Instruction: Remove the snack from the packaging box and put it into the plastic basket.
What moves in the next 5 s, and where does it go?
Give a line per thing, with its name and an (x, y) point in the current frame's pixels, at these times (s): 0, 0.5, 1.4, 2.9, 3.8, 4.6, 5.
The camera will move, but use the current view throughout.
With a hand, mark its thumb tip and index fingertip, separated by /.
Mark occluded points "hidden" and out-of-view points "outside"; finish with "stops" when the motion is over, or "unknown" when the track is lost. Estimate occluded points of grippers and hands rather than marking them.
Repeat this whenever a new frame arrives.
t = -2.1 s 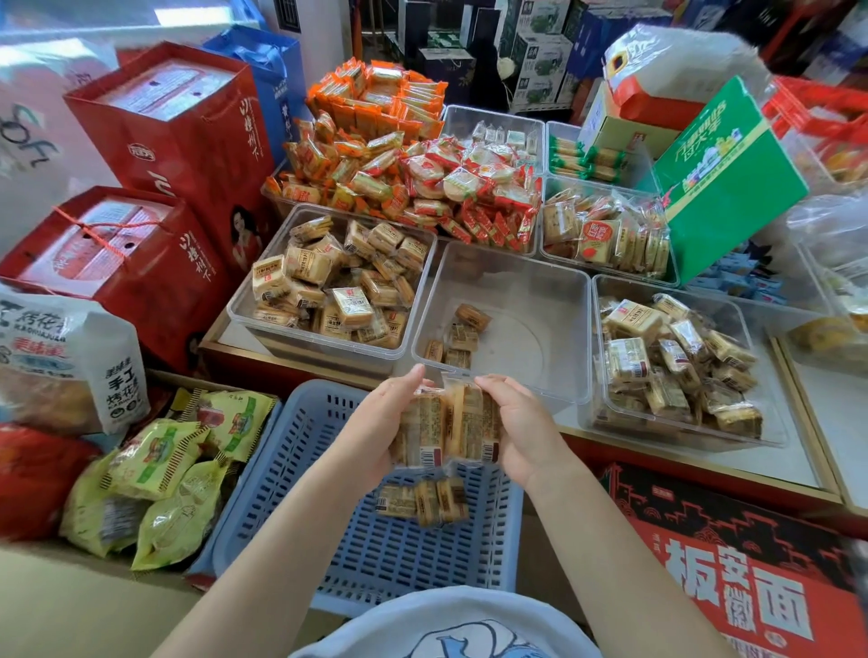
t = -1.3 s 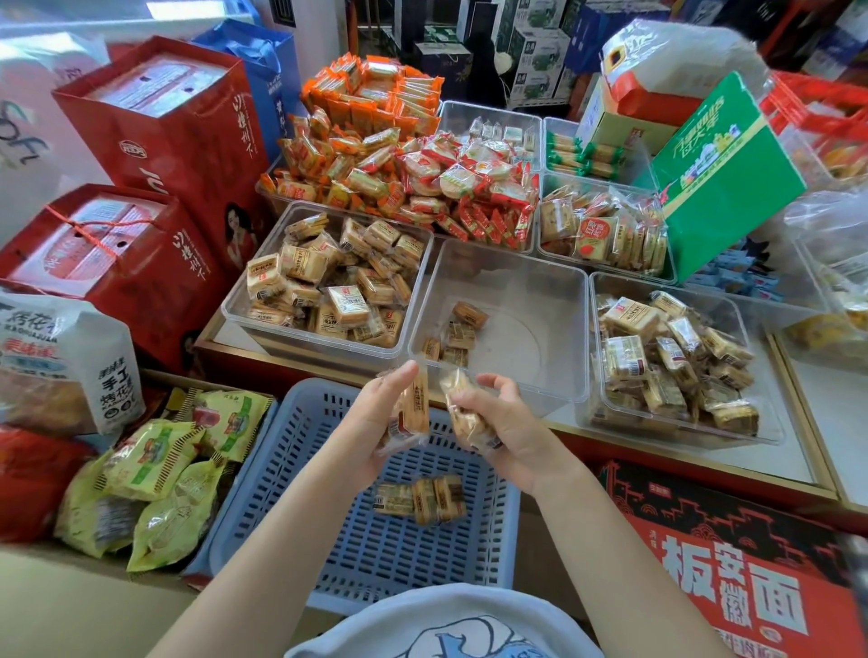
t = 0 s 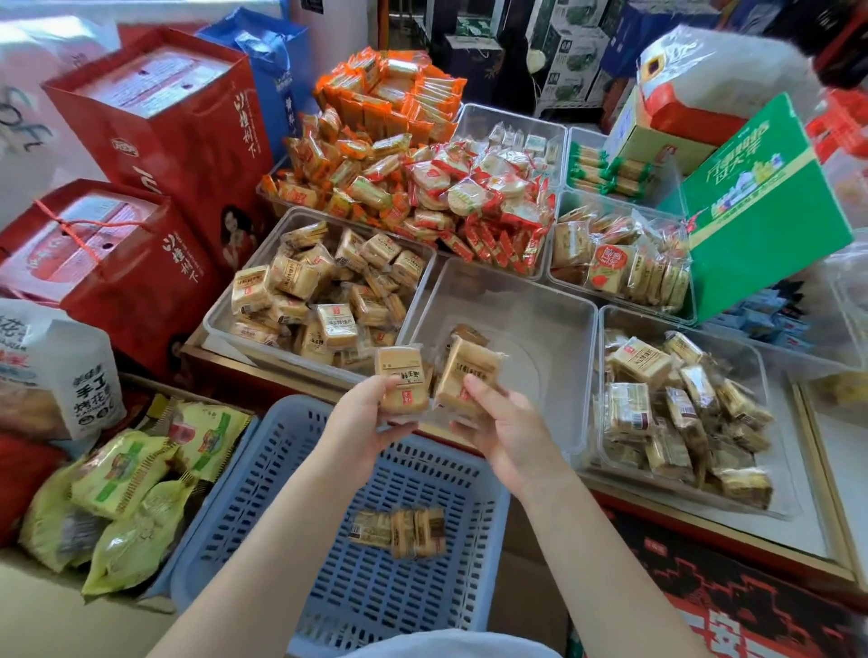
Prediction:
tan wrapped cracker pack: (401, 380) (478, 346) hidden hidden hidden hidden hidden
tan wrapped cracker pack: (467, 376) (501, 335) hidden hidden hidden hidden hidden
tan wrapped cracker pack: (336, 323) (336, 323) (336, 323) (355, 355) (361, 468) (349, 483) (346, 479)
tan wrapped cracker pack: (366, 305) (366, 305) (366, 305) (395, 378) (418, 467) (400, 483) (394, 466)
left hand: (396, 381)/(403, 375) (452, 328)/(444, 324) (366, 327)/(340, 292) (344, 349)/(350, 352) (363, 434)/(368, 410) (377, 444)/(374, 442) (359, 430)/(354, 451)
right hand: (465, 381)/(452, 378) (507, 330)/(489, 333) (412, 302)/(415, 303) (398, 343)/(388, 352) (407, 420)/(400, 432) (404, 435)/(402, 440) (400, 434)/(402, 439)

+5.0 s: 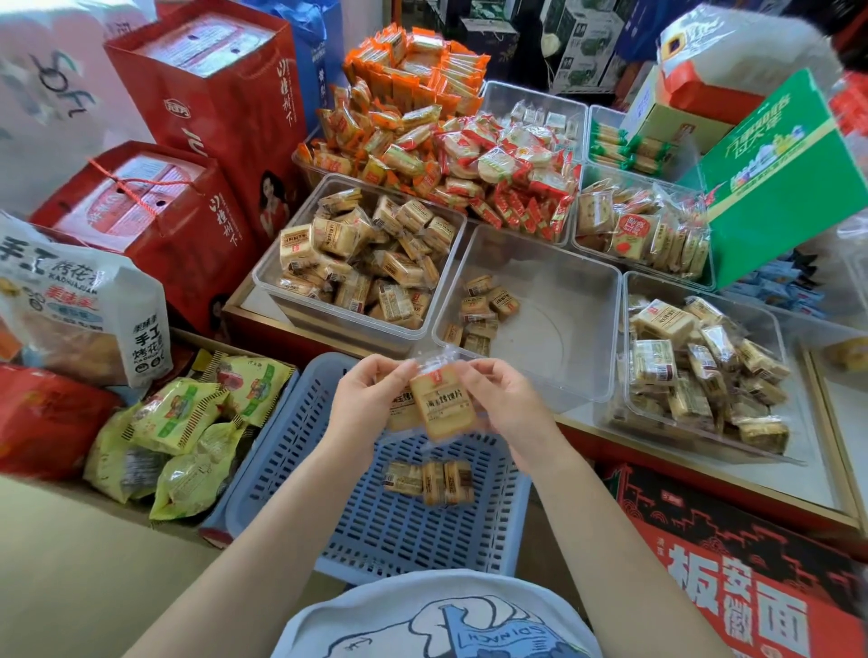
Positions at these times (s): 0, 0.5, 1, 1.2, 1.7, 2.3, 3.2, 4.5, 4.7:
tan wrapped cracker pack: (403, 408) (434, 414) (428, 408) (403, 386) (428, 419) (432, 409) (430, 413) (449, 375) (450, 386)
tan wrapped cracker pack: (443, 400) (458, 360) (462, 356) (471, 389) (457, 417) (460, 407) (484, 443) (498, 436) (507, 434)
left hand: (416, 362)/(412, 381) (468, 387)/(444, 384) (440, 373)/(431, 381) (435, 367)/(414, 366) (452, 381)/(450, 386) (457, 376)/(449, 377) (443, 384)/(435, 366) (462, 395)/(458, 362) (460, 382)/(457, 365)
right hand: (455, 364)/(454, 372) (475, 357)/(484, 367) (480, 365)/(484, 376) (484, 362)/(485, 376) (466, 368)/(467, 382) (468, 361)/(460, 371) (460, 378)/(461, 376) (480, 361)/(472, 376) (479, 362)/(482, 356)

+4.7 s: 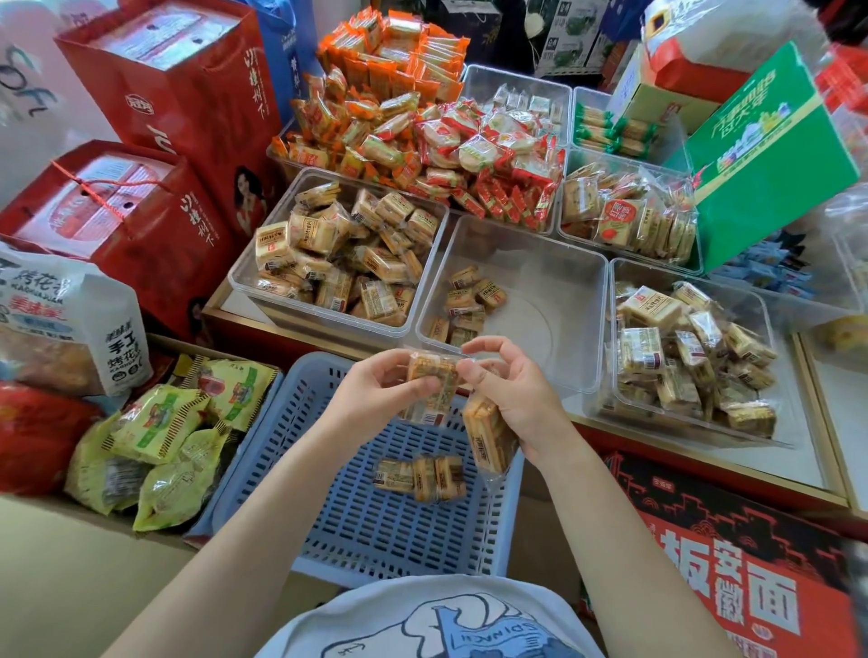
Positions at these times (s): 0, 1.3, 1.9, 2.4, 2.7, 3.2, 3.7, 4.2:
tan wrapped cracker pack: (430, 387) (501, 311) hidden hidden hidden hidden hidden hidden
tan wrapped cracker pack: (490, 434) (513, 328) hidden hidden hidden hidden hidden hidden
tan wrapped cracker pack: hidden (388, 258) (388, 258) (380, 264) (381, 269) (392, 268) (398, 255) (446, 312)
left hand: (440, 383)/(438, 365) (460, 304)/(430, 277) (373, 276)/(355, 271) (376, 259)/(348, 267) (383, 271)/(360, 273) (390, 279)/(380, 260) (393, 257)/(386, 247) (433, 295)/(414, 285)
right hand: (459, 361)/(462, 355) (499, 308)/(502, 316) (427, 253)/(424, 252) (389, 261)/(387, 257) (387, 268)/(389, 263) (395, 276)/(402, 244) (404, 245)/(406, 233) (432, 295)/(441, 289)

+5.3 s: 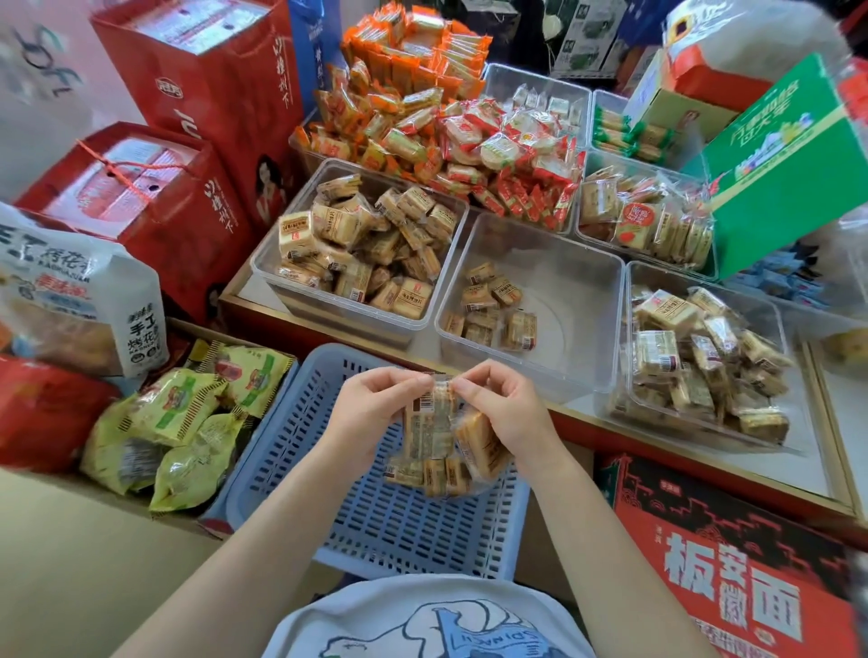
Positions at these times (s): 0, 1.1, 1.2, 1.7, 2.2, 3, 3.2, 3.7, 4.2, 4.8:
tan wrapped cracker pack: (481, 445) (479, 458) (485, 456) (488, 453) (494, 434) (458, 408) (464, 413) (461, 426) (472, 416) (482, 374)
tan wrapped cracker pack: (429, 422) (428, 392) (440, 407) (436, 417) (450, 421) (426, 388) (434, 389) (432, 382) (441, 394) (434, 381)
left hand: (430, 380)/(431, 389) (416, 367)/(396, 363) (417, 364)/(408, 348) (443, 411)/(440, 378) (458, 386)/(457, 372) (460, 405)/(434, 366) (464, 411)/(441, 367) (451, 375)/(439, 360) (468, 407)/(450, 372) (429, 360)/(422, 347)
right hand: (456, 380)/(456, 391) (452, 392)/(454, 398) (462, 388)/(459, 398) (467, 390)/(467, 388) (484, 367)/(480, 369) (484, 362)/(478, 375) (495, 359)/(492, 374) (486, 363)/(486, 377) (493, 355)/(492, 355) (490, 363)/(478, 353)

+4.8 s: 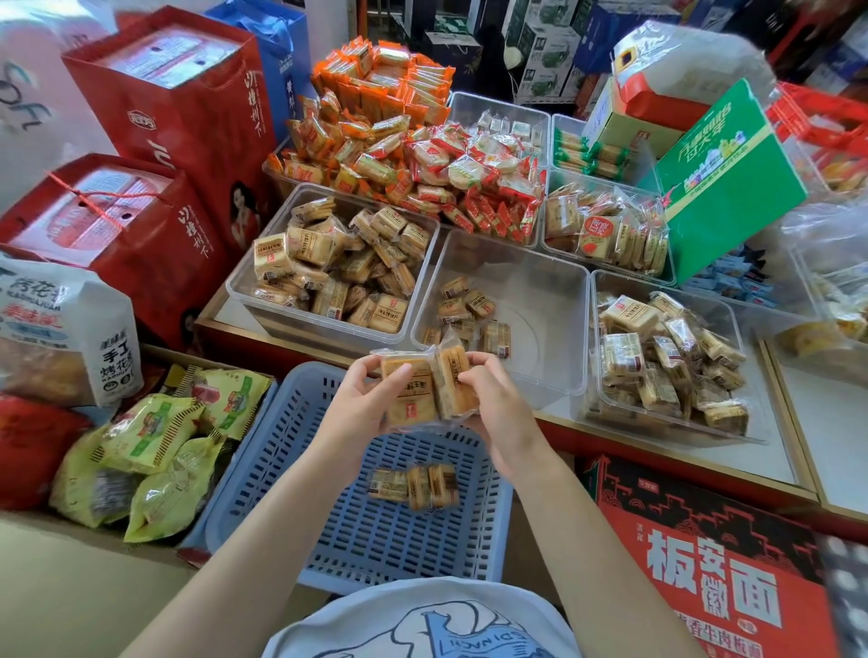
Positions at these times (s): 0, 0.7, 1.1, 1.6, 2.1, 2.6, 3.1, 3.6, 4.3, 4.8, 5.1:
tan wrapped cracker pack: (456, 380) (471, 354) (468, 356) (520, 329) (483, 296) hidden hidden hidden hidden hidden hidden
tan wrapped cracker pack: (410, 389) (394, 368) (431, 365) (504, 331) hidden hidden hidden hidden hidden hidden hidden
tan wrapped cracker pack: (271, 256) (271, 256) (271, 256) (271, 256) (271, 256) (271, 256) (279, 253) (294, 264) (378, 329) (396, 393) (392, 403)
tan wrapped cracker pack: (311, 247) (311, 247) (311, 247) (311, 247) (311, 247) (311, 247) (312, 241) (323, 258) (425, 320) (452, 412) (442, 443)
left hand: (403, 368)/(397, 358) (376, 343)/(414, 353) (422, 347)/(441, 354) (453, 312)/(438, 296) (444, 320)/(425, 293) (399, 288)/(390, 283) (300, 250)/(269, 244) (320, 250)/(296, 240) (363, 295)/(394, 308) (391, 352)/(401, 369) (388, 371)/(392, 379)
right hand: (461, 369)/(450, 360) (476, 343)/(461, 340) (482, 342)/(456, 345) (516, 319)/(509, 329) (477, 288)/(488, 309) (436, 257)/(445, 280) (313, 246)/(329, 252) (340, 264)/(338, 266) (450, 317)/(449, 317) (442, 347)/(436, 373) (412, 380)/(412, 397)

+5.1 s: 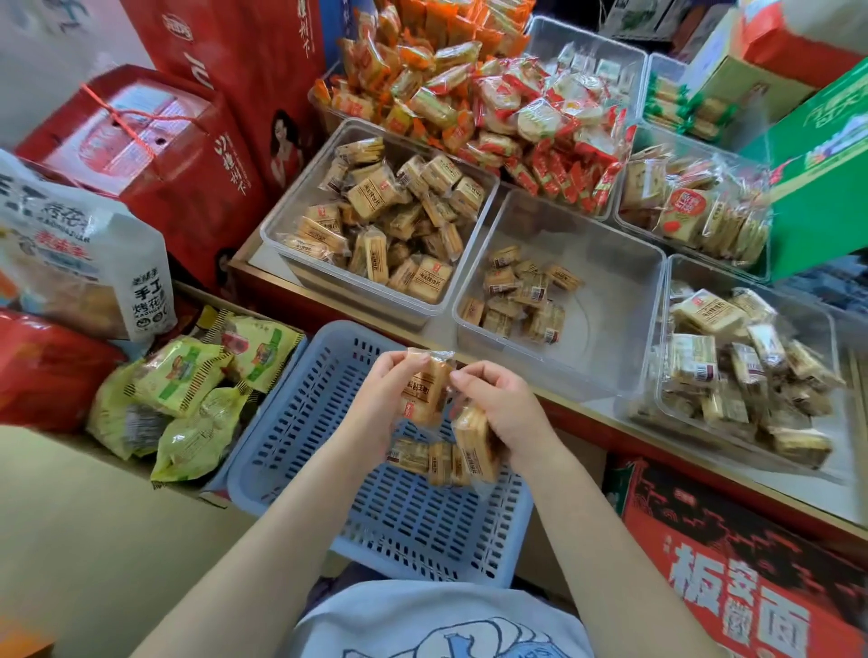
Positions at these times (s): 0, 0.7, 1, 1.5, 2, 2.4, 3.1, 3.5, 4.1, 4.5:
tan wrapped cracker pack: (426, 389) (404, 424) (413, 424) stops
tan wrapped cracker pack: (476, 442) (456, 464) (452, 467) (447, 476) (445, 418) (436, 413) (440, 356) (468, 389) (520, 375) (536, 316)
left hand: (426, 354)/(428, 361) (422, 401)/(433, 408) (401, 420)/(391, 407) (401, 420)/(399, 412) (445, 393)/(439, 380) (428, 369)/(428, 374) (432, 348)/(410, 336) (477, 374)/(468, 351) (518, 329)/(511, 334) (519, 276)/(523, 281)
right hand: (452, 369)/(449, 387) (428, 404)/(425, 400) (440, 415)/(439, 415) (444, 430)/(434, 430) (463, 373)/(457, 380) (466, 360)/(461, 379) (466, 373)/(471, 376) (494, 358)/(492, 369) (539, 328)/(540, 335) (539, 318)/(537, 308)

